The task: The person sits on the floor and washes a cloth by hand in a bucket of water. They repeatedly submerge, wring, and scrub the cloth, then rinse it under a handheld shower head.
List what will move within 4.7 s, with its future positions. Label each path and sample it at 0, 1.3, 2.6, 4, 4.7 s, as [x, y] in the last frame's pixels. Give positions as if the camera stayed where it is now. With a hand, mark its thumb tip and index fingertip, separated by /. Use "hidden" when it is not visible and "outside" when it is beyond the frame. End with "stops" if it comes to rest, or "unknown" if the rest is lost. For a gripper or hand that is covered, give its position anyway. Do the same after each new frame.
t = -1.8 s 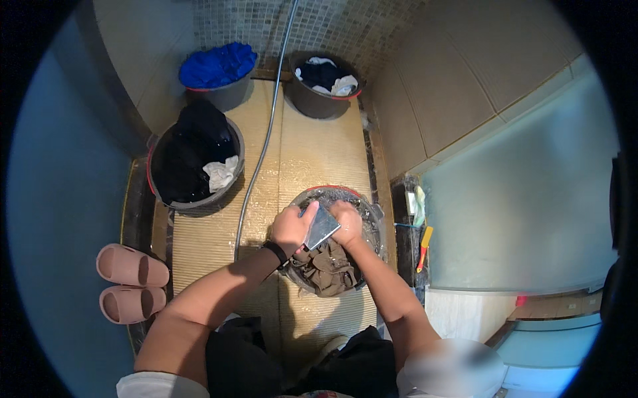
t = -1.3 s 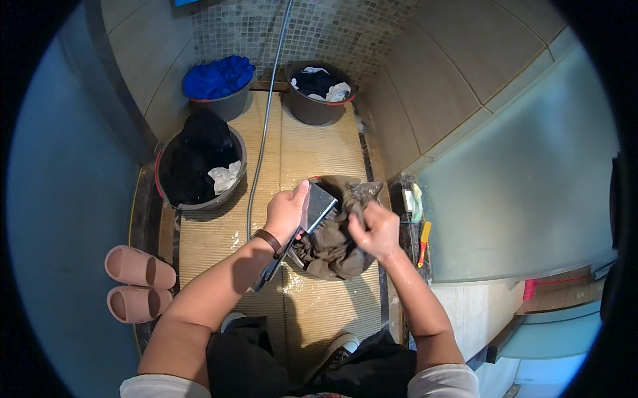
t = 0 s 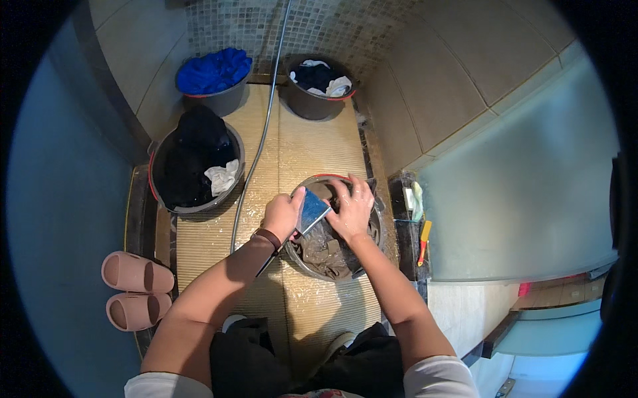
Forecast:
chrome handheld shower head: [309, 213] [313, 218] [328, 217] [318, 218] [331, 237]
left hand: [307, 189]/[301, 217] [309, 194]/[303, 219] [339, 204]/[309, 201] [317, 193]/[312, 218] [333, 214]/[318, 235]
right hand: [330, 204]/[339, 192] [325, 207]/[328, 190] [320, 222]/[330, 209] [338, 224]/[350, 220] [347, 240]/[348, 211]

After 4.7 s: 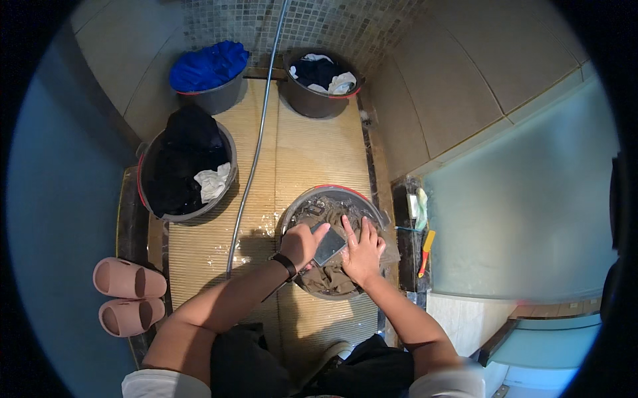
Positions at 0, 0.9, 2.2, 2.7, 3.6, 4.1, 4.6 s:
chrome handheld shower head: [325, 247] [307, 229] [314, 240] [304, 230] [326, 205] [343, 207] [336, 228]
left hand: [328, 223]/[312, 243] [306, 207]/[298, 229] [316, 213]/[302, 230] [303, 207]/[292, 223] [322, 182]/[310, 194] [308, 246]/[297, 229] [335, 206]/[332, 217]
right hand: [342, 248]/[345, 219] [348, 223]/[354, 224] [360, 209]/[359, 208] [318, 233]/[335, 203] [338, 195]/[325, 193] [384, 211]/[359, 190] [372, 222]/[360, 211]

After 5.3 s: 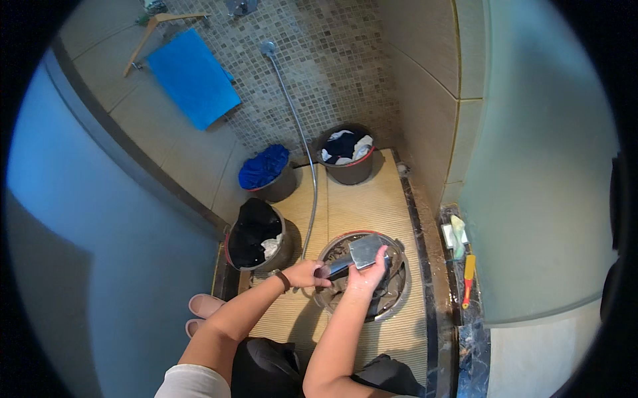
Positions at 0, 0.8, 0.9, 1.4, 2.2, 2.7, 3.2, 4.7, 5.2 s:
chrome handheld shower head: [358, 256] [360, 241] [353, 224] [276, 48] [235, 44] [238, 190] [246, 221] stops
brown cloth garment: [364, 281] [364, 281] [364, 281] [364, 281] [364, 281] [364, 281] [364, 281] [361, 282] [347, 262]
left hand: [332, 279]/[323, 276] [335, 278]/[324, 270] [340, 273]/[325, 263] [289, 113]/[284, 112] [243, 70]/[239, 71] [237, 249]/[237, 243] [243, 257]/[244, 254] [339, 304]/[343, 305] [330, 263]/[343, 289]
right hand: [386, 247]/[375, 240] [394, 255]/[387, 248] [404, 253]/[397, 250] [302, 93]/[293, 102] [253, 60]/[249, 64] [255, 235]/[257, 244] [303, 302]/[304, 308] [396, 266]/[390, 273] [393, 247]/[401, 250]

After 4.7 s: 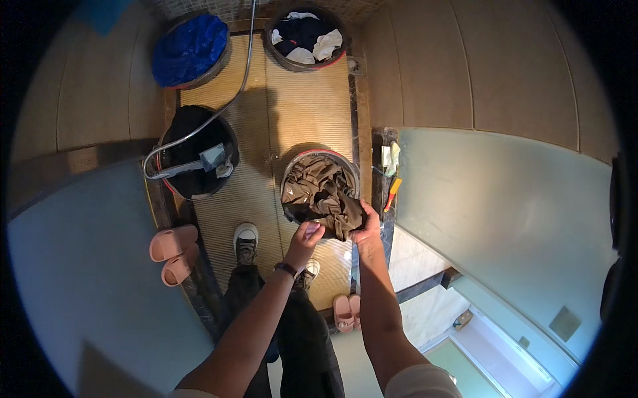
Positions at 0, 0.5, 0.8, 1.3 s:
brown cloth garment: [323, 197] [347, 219] [381, 238] [371, 247]
left hand: [321, 230]/[319, 227] [345, 232]/[347, 243] [363, 256]/[358, 249] [382, 281]/[363, 285]
right hand: [363, 200]/[351, 197] [409, 255]/[402, 241] [443, 299]/[446, 287] [406, 338]/[413, 332]

